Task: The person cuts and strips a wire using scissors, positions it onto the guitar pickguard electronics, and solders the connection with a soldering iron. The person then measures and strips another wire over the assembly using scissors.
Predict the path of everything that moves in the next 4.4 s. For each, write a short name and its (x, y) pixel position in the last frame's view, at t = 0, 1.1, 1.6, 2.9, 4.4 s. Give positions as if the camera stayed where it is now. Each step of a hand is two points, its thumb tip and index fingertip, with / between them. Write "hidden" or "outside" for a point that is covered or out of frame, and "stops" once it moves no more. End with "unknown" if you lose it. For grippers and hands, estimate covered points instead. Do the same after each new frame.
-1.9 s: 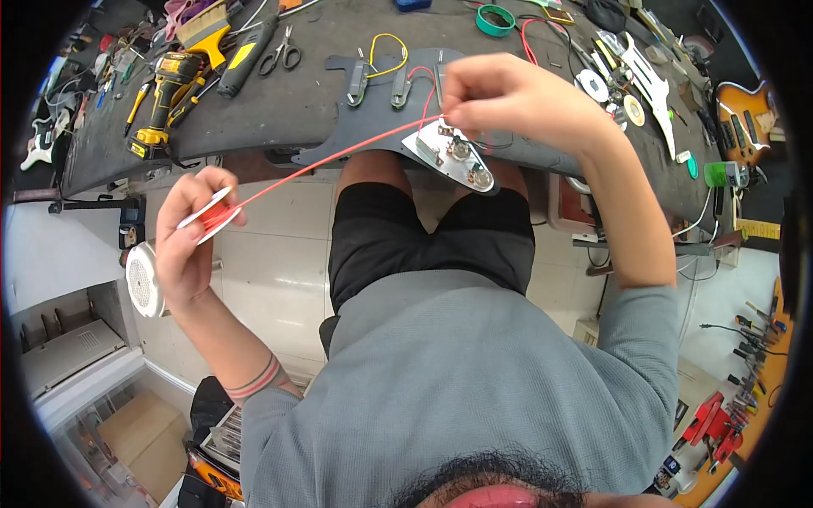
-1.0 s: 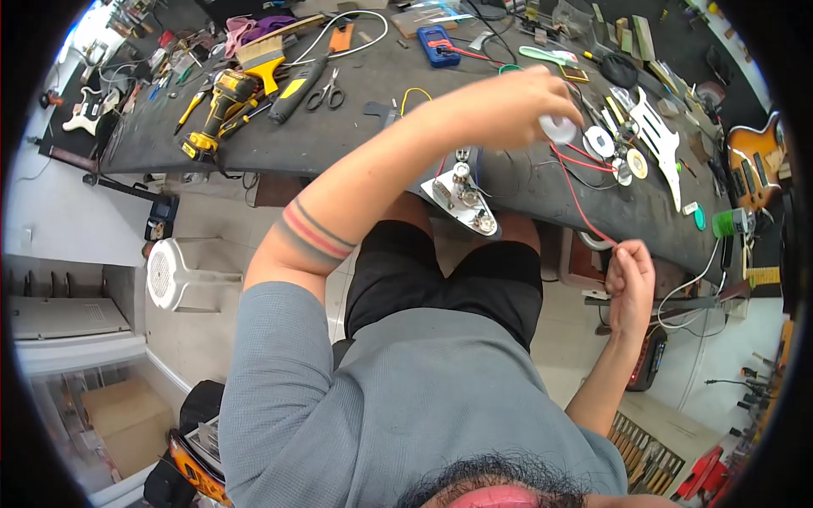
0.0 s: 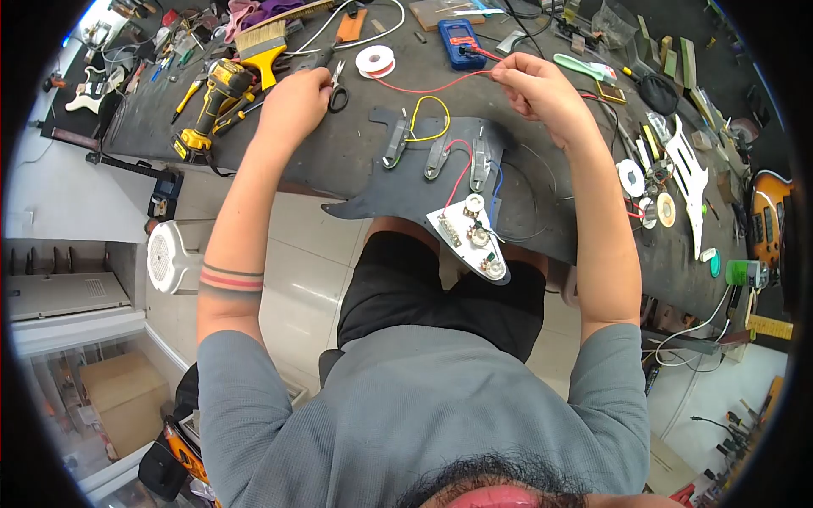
black-handled scissors: (337, 89) (466, 116) (497, 117) (408, 211) (446, 357)
short red wire piece: (483, 72) (481, 69) (483, 69) (560, 90) (492, 348)
left hand: (328, 92)/(322, 83) (439, 111)/(445, 104) (492, 116)/(477, 117) (396, 176)/(365, 107) (446, 369)/(451, 337)
right hand: (492, 70)/(494, 78) (491, 69)/(490, 77) (492, 70)/(481, 80) (574, 95)/(560, 85) (494, 353)/(496, 348)

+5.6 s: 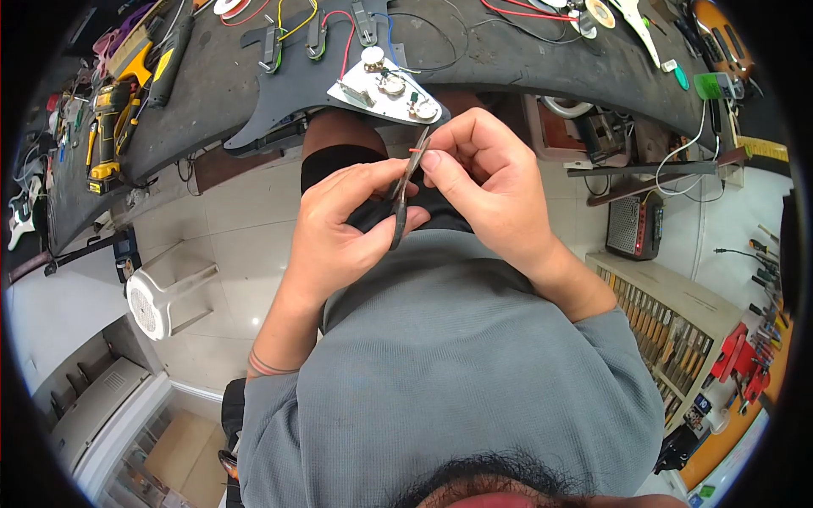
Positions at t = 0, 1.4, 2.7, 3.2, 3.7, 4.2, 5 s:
black-handled scissors: (405, 184) (397, 191) (399, 192) (399, 199) (398, 197) (398, 195) (325, 194)
left hand: (416, 218)/(417, 166) (411, 221)/(407, 168) (414, 224)/(406, 171) (414, 234)/(409, 176) (412, 227)/(408, 174) (410, 226)/(407, 174) (359, 217)/(332, 154)

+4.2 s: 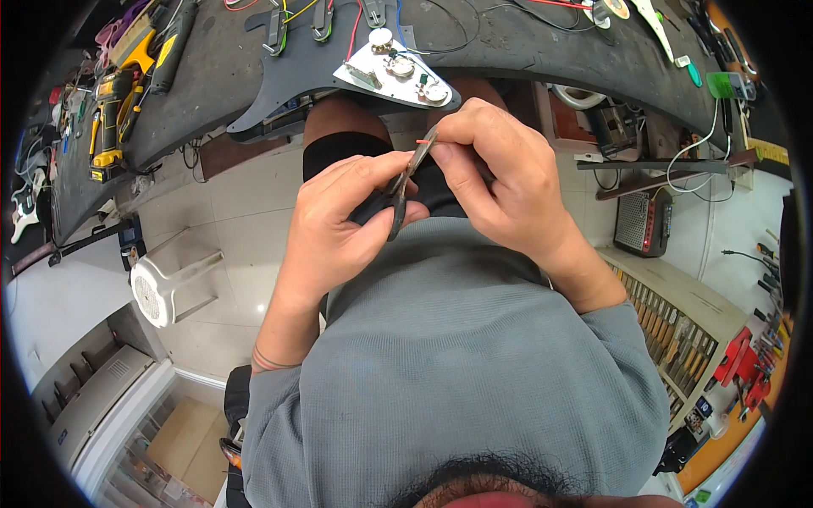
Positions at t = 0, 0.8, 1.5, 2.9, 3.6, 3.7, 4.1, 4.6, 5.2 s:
black-handled scissors: (405, 179) (328, 176) (187, 85) stops
short red wire piece: (427, 142) (426, 134) (444, 173) (447, 152) (456, 153) (458, 153) (461, 152) (422, 162) (449, 158)
left hand: (418, 212)/(415, 157) (364, 201)/(336, 135) (175, 72)/(178, 64) (435, 163)/(431, 158) (446, 162)/(444, 165) (448, 167)/(444, 163) (446, 167)/(448, 167) (448, 173)/(441, 158) (439, 178)/(437, 168)
right hand: (439, 145)/(439, 137) (436, 140)/(438, 134) (466, 131)/(446, 129) (462, 150)/(475, 147) (467, 152)/(476, 145) (468, 152)/(477, 145) (472, 150)/(480, 146) (485, 148)/(495, 143) (465, 153)/(476, 150)

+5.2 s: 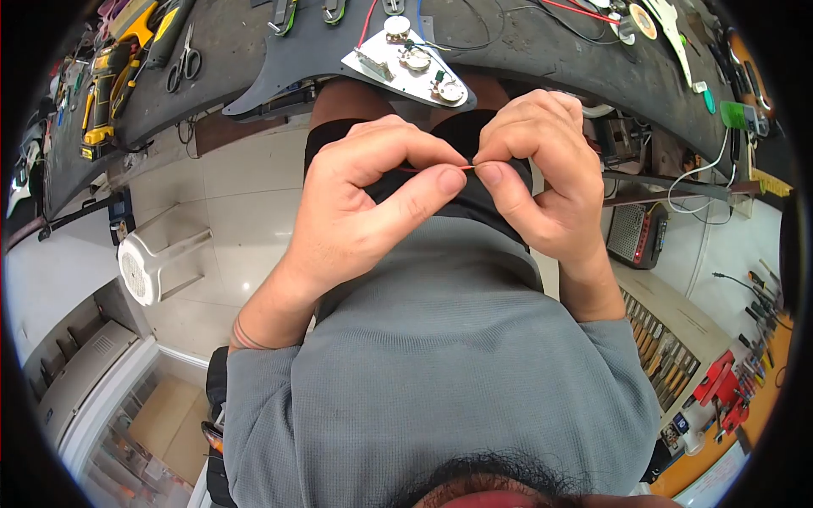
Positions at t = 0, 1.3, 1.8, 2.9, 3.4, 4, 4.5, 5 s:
short red wire piece: (462, 168) (385, 75) (418, 48) (393, 56) (390, 55) (382, 53) stops
left hand: (449, 187)/(449, 176) (382, 93)/(377, 74) (342, 96)/(331, 74) (339, 84)/(333, 57) (338, 84)/(331, 58) (346, 93)/(362, 52) (346, 85)/(350, 57) (346, 83)/(347, 56)
right hand: (480, 164)/(493, 163) (404, 86)/(390, 60) (416, 61)/(406, 39) (416, 57)/(394, 46) (415, 56)/(393, 45) (406, 53)/(383, 38) (400, 55)/(375, 39) (398, 58)/(373, 42)

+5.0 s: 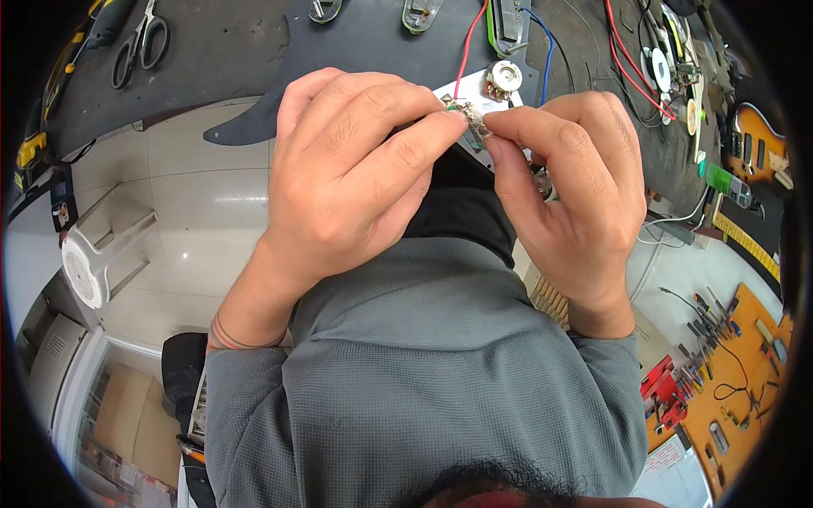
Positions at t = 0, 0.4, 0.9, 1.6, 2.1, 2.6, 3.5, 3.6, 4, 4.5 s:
short red wire piece: (490, 132) (491, 135) (528, 151) (525, 150) (528, 140) (528, 143) (531, 144) (532, 143) (532, 137) (485, 133)
left hand: (421, 139)/(453, 117) (419, 138)/(453, 117) (421, 139)/(454, 118) (422, 143)/(454, 123) (423, 145)/(456, 123) (419, 148)/(456, 125) (423, 153)/(459, 129) (424, 155)/(461, 128) (437, 155)/(469, 133) (430, 142)/(474, 134)

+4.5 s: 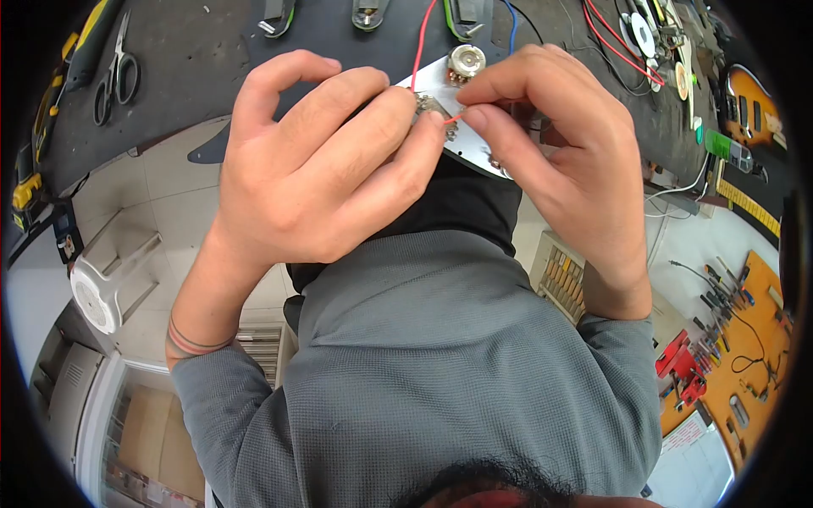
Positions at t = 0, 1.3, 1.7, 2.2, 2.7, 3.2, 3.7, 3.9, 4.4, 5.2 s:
short red wire piece: (455, 119) (450, 126) (449, 121) (487, 127) (487, 127) (487, 127) (487, 127) (487, 127) (487, 127) (468, 121)
left hand: (397, 136)/(436, 121) (386, 128)/(432, 109) (385, 133)/(427, 113) (419, 268)/(441, 270) (341, 214)/(354, 193) (340, 207)/(356, 190) (343, 208)/(357, 191) (342, 206)/(358, 190) (343, 207)/(358, 192) (380, 143)/(433, 109)
right hand: (481, 111)/(482, 96) (492, 133)/(478, 116) (492, 132)/(479, 116) (570, 74)/(573, 56) (619, 71)/(624, 58) (614, 73)/(618, 63) (610, 73)/(615, 63) (610, 73)/(615, 65) (619, 81)/(627, 68) (486, 127)/(476, 104)

